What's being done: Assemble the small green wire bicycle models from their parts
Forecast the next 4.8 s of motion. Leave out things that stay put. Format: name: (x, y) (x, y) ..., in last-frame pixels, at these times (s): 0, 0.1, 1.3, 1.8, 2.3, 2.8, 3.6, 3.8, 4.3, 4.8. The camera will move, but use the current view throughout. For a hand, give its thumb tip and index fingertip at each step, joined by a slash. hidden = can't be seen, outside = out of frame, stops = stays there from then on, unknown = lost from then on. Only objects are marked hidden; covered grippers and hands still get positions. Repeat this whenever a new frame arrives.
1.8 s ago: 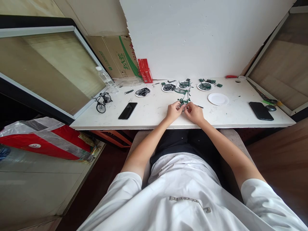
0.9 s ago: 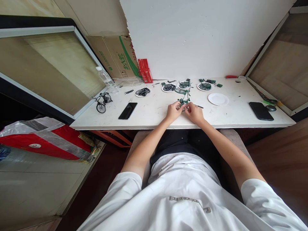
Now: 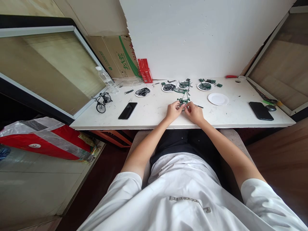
left hand: (186, 104)/(182, 107) (186, 104)/(182, 107) (185, 104)/(181, 106) (186, 109)/(183, 102) stops
right hand: (185, 108)/(186, 107) (185, 108)/(186, 107) (186, 108)/(186, 106) (189, 105)/(188, 104) (190, 104)/(188, 104) (188, 104)/(187, 104) stops

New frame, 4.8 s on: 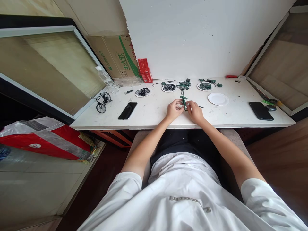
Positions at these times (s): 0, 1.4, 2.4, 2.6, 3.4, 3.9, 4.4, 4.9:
left hand: (184, 108)/(183, 102) (185, 108)/(182, 103) (186, 109)/(183, 104) (186, 109)/(182, 104) (186, 108)/(182, 104) (182, 104)/(178, 102) (179, 103)/(179, 101) (181, 101)/(180, 100)

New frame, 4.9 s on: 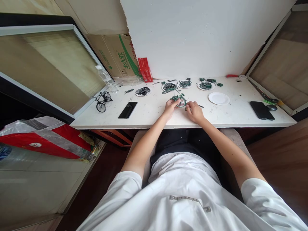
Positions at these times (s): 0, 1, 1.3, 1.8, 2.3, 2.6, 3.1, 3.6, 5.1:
green wire bicycle model: (178, 98) (179, 99) (177, 98) (170, 97) stops
left hand: (181, 100)/(180, 99) (182, 103)/(182, 101) (181, 101)/(180, 100) (174, 98)/(172, 99) (174, 98)/(172, 99) (173, 98)/(172, 99) (174, 98)/(172, 99) (173, 95)/(172, 99) (174, 93)/(174, 100)
right hand: (186, 106)/(186, 107) (187, 103)/(187, 107) (190, 103)/(187, 105) (186, 109)/(184, 109) (184, 111)/(181, 110) (187, 110)/(183, 107) (189, 110)/(183, 106) (188, 110)/(183, 106) (186, 107)/(183, 106)

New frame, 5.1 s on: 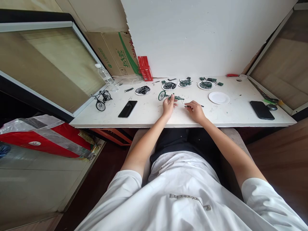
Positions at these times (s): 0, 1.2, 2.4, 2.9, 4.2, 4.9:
green wire bicycle model: (170, 97) (176, 98) stops
left hand: (174, 93)/(174, 99) (181, 97)/(178, 102) (183, 98)/(178, 103) stops
right hand: (186, 106)/(183, 105) (187, 103)/(189, 101) (187, 104)/(187, 107) stops

